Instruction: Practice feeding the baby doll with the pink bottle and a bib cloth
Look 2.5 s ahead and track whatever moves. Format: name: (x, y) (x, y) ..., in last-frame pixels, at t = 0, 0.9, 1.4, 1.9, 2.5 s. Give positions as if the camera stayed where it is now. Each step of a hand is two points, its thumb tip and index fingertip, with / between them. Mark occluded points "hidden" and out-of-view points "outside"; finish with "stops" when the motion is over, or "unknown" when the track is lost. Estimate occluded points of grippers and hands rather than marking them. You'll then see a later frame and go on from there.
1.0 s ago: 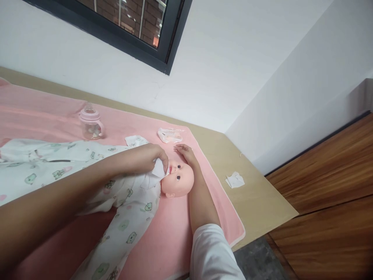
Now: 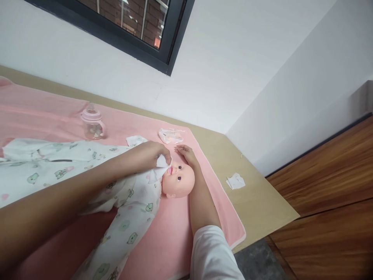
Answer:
small white cloth: (162, 163) (164, 169) (165, 169) (164, 164) (152, 159)
left hand: (158, 164)/(167, 164) (151, 165)/(172, 169) (155, 166)/(174, 169) (161, 162)/(171, 165) (144, 153)/(161, 155)

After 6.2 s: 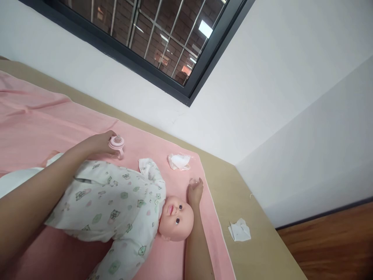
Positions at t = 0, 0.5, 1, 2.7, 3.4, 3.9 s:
pink baby bottle: (117, 145) (136, 140) (159, 179) (170, 184) (203, 184) (203, 184)
clear bottle cap: (195, 182) (197, 177) (193, 169) (187, 174) (209, 177) (209, 177)
left hand: (120, 149)/(118, 141) (141, 145)/(141, 134) (159, 188)/(169, 169) (174, 189)/(173, 157) outside outside
right hand: (191, 183)/(200, 178) (192, 175)/(199, 171) (191, 174)/(198, 158) (162, 200)/(193, 159) (200, 179)/(211, 173) (199, 183)/(213, 173)

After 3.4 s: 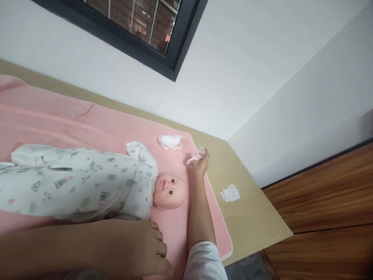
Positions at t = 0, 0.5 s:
left hand: outside/(165, 275) outside/(150, 267)

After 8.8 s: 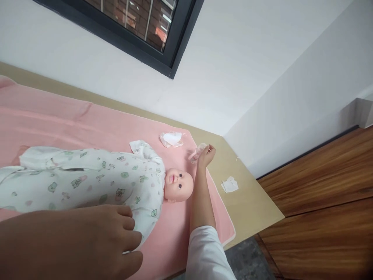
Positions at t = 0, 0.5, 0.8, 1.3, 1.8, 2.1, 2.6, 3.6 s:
pink baby bottle: (196, 155) (197, 153) (198, 152) (181, 143) (158, 150) (155, 149) (149, 152) (146, 158)
clear bottle cap: (202, 148) (202, 147) (205, 147) (191, 137) (170, 147) (170, 145) (168, 150) (165, 158)
right hand: (208, 147)/(209, 145) (198, 147)/(205, 143) (200, 147)/(209, 142) (184, 142)/(191, 125) (158, 157)/(163, 132) (156, 157)/(165, 132) (155, 161)/(162, 139) (154, 169)/(153, 149)

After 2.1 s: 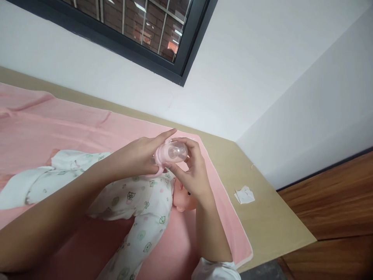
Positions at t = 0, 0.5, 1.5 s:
pink baby bottle: (164, 154) (158, 158) (155, 163)
clear bottle cap: (178, 151) (176, 156) (173, 164)
left hand: (156, 163)/(173, 130) (151, 161)/(167, 152) (145, 164)/(162, 157)
right hand: (164, 163)/(174, 138) (163, 167)/(171, 145) (162, 175)/(161, 154)

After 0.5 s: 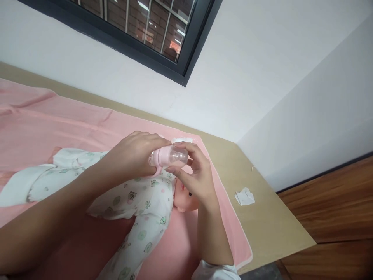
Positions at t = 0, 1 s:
clear bottle cap: (180, 156) (176, 164)
left hand: (154, 161)/(169, 152) (147, 163)/(164, 157)
right hand: (166, 167)/(174, 145) (165, 175)/(164, 154)

